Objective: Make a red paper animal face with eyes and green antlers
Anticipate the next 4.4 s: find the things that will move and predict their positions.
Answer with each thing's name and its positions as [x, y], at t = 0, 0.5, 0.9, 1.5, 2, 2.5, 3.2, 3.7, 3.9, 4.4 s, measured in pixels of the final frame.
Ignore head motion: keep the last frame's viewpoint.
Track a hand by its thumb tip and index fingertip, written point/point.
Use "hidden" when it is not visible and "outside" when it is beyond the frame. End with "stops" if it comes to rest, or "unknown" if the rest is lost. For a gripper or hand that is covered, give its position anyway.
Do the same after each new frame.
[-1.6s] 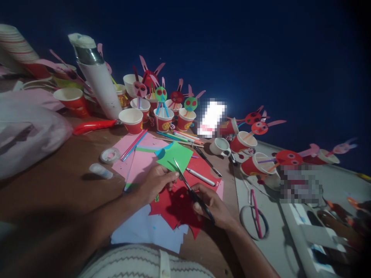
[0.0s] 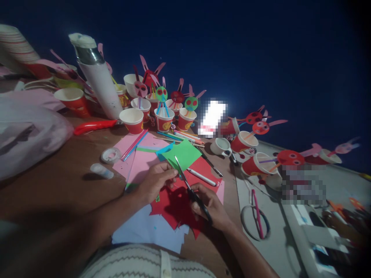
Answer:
green paper sheet: [183, 155] [183, 157] [184, 158] [185, 159] [184, 158] [187, 159] [188, 162] [188, 168] [187, 168] [185, 168]
left hand: [180, 172]/[176, 175] [180, 173]/[175, 175] [180, 173]/[175, 175] [179, 174]/[174, 177] [182, 174]/[179, 177] [181, 175]/[175, 177] [179, 177]/[176, 178] [179, 180]/[176, 182] stops
right hand: [190, 206]/[189, 197] [191, 207]/[190, 197] [191, 207]/[191, 197] [192, 210]/[193, 198] [192, 207]/[193, 197] [191, 209]/[192, 197] [193, 211]/[195, 200] [197, 212]/[196, 201] [197, 212]/[196, 201] [197, 216]/[196, 203]

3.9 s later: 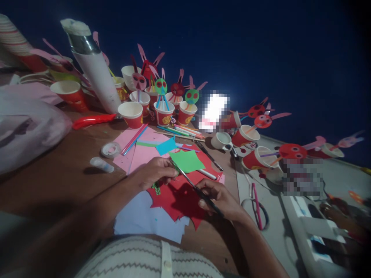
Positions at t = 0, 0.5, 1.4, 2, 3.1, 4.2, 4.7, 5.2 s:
green paper sheet: [187, 161] [185, 162] [192, 157] [191, 157] [176, 154] [211, 155] stops
left hand: [179, 174]/[176, 176] [180, 176]/[176, 178] [178, 168]/[175, 170] [177, 168]/[174, 171] [178, 168]/[174, 172] [180, 170]/[176, 167] [182, 170]/[179, 169] [181, 173]/[179, 174]
right hand: [197, 204]/[196, 194] [197, 208]/[196, 196] [195, 203]/[196, 192] [196, 203]/[196, 193] [200, 199]/[199, 190] [197, 196]/[197, 183] [195, 200]/[195, 189] [198, 201]/[196, 190]

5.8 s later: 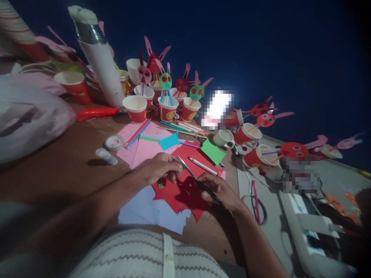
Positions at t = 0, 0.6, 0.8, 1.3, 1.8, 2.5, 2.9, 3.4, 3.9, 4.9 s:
black-handled scissors: [197, 180] [196, 180] [196, 180] [197, 181] [208, 159] [208, 157] [212, 158] stops
small green paper cutout: [180, 168] [180, 168] [180, 168] [181, 168] [183, 161] [184, 153] [185, 161] [188, 167] [189, 164] [179, 170]
left hand: [183, 168]/[181, 169] [182, 167]/[180, 170] [182, 167]/[180, 170] [184, 166]/[180, 170] [182, 160]/[181, 161] [181, 157]/[184, 154] [185, 160]/[184, 161] [186, 165]/[185, 167] [186, 162]/[186, 162] [170, 176]/[178, 176]
right hand: [200, 196]/[199, 186] [198, 195]/[197, 186] [197, 195]/[197, 186] [196, 195]/[197, 186] [214, 174]/[210, 161] [219, 169]/[217, 161] [211, 169]/[207, 169] [190, 170]/[189, 171] [192, 166]/[191, 170] [185, 171]/[182, 174]

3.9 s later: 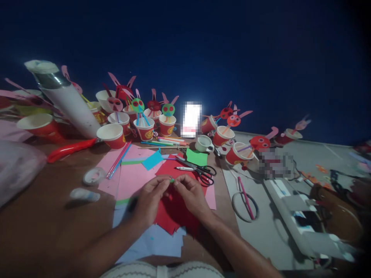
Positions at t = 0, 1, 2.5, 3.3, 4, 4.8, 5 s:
small green paper cutout: [172, 181] [167, 188] [166, 188] [168, 185] stops
left hand: [168, 179]/[170, 179] [158, 197]/[166, 194] [158, 196]/[167, 191] [158, 191]/[167, 186] [164, 189]/[167, 188] [165, 183]/[162, 191] [164, 184]/[162, 191]
right hand: [175, 182]/[176, 186] [172, 187]/[171, 191] [176, 191]/[171, 188] [174, 189]/[173, 192] [175, 188]/[173, 190] [181, 190]/[175, 186] [181, 191]/[174, 188]

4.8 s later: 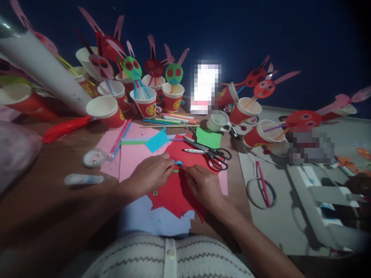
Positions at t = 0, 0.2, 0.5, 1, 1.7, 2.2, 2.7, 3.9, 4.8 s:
left hand: [171, 167]/[168, 174] [170, 168]/[168, 175] [170, 169]/[167, 176] [172, 169]/[169, 174] [163, 180]/[173, 175] [167, 183]/[174, 177] [167, 184]/[175, 177] [166, 181]/[174, 177] [163, 180]/[173, 177]

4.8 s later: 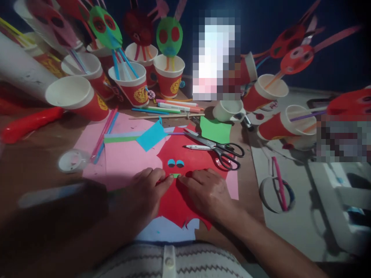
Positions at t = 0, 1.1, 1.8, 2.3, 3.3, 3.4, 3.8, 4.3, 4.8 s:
small green paper cutout: [175, 176] [176, 175] [172, 179] [173, 176] [173, 202] [176, 199] [174, 198] [171, 198] [170, 201]
left hand: [160, 184]/[173, 179] [161, 186]/[172, 180] [153, 190]/[165, 183] [143, 179]/[154, 173] [176, 211]/[181, 197] [175, 208]/[181, 200] [170, 204]/[175, 205] [167, 207]/[171, 208] [169, 208]/[169, 215]
right hand: [186, 183]/[181, 179] [188, 183]/[181, 179] [182, 182]/[180, 178] [180, 180]/[178, 180] [180, 200]/[181, 207] [180, 201]/[179, 209] [178, 199]/[175, 205] [172, 199]/[173, 205] [173, 202]/[172, 206]

